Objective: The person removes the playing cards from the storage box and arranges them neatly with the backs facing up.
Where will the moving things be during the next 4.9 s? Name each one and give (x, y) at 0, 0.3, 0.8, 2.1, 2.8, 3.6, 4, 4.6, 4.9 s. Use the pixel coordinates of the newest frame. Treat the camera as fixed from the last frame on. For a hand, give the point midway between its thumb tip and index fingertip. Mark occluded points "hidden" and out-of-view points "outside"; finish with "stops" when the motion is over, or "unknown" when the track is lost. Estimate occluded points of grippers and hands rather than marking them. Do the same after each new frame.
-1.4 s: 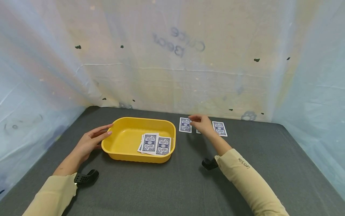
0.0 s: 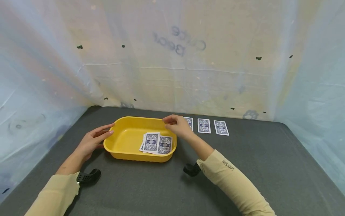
blue-backed playing card: (151, 142) (151, 142) (151, 142) (151, 143) (148, 142) (146, 140) (144, 135) (146, 129) (153, 126)
right hand: (162, 124) (157, 126) (151, 131) (149, 143) (146, 142) (145, 137) (143, 132) (145, 126) (152, 123)

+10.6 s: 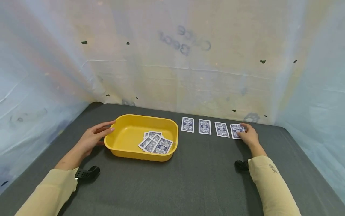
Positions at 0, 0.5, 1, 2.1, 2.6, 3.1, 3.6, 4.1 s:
right hand: (239, 129) (238, 132) (239, 132) (223, 125) (214, 123) (205, 121) (194, 121) (186, 123)

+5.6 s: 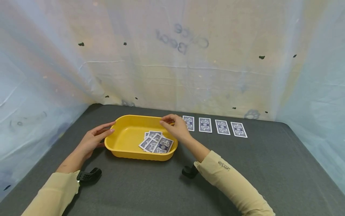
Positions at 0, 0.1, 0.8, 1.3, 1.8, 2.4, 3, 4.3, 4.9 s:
blue-backed playing card: hidden hidden hidden hidden hidden (166, 148) (165, 146) (156, 127) (165, 123)
blue-backed playing card: (164, 146) (164, 146) (164, 146) (164, 146) (162, 147) (157, 145) stops
right hand: (158, 122) (156, 123) (150, 130) (150, 134) (150, 138) (148, 137) (147, 133) (155, 121) (165, 114)

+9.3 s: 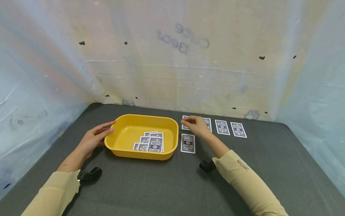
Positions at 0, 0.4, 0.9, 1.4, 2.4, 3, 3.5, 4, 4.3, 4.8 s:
right hand: (180, 122) (174, 117) (164, 116) (155, 121) (151, 136) (150, 143) (149, 140) (148, 141) (147, 142) (148, 135)

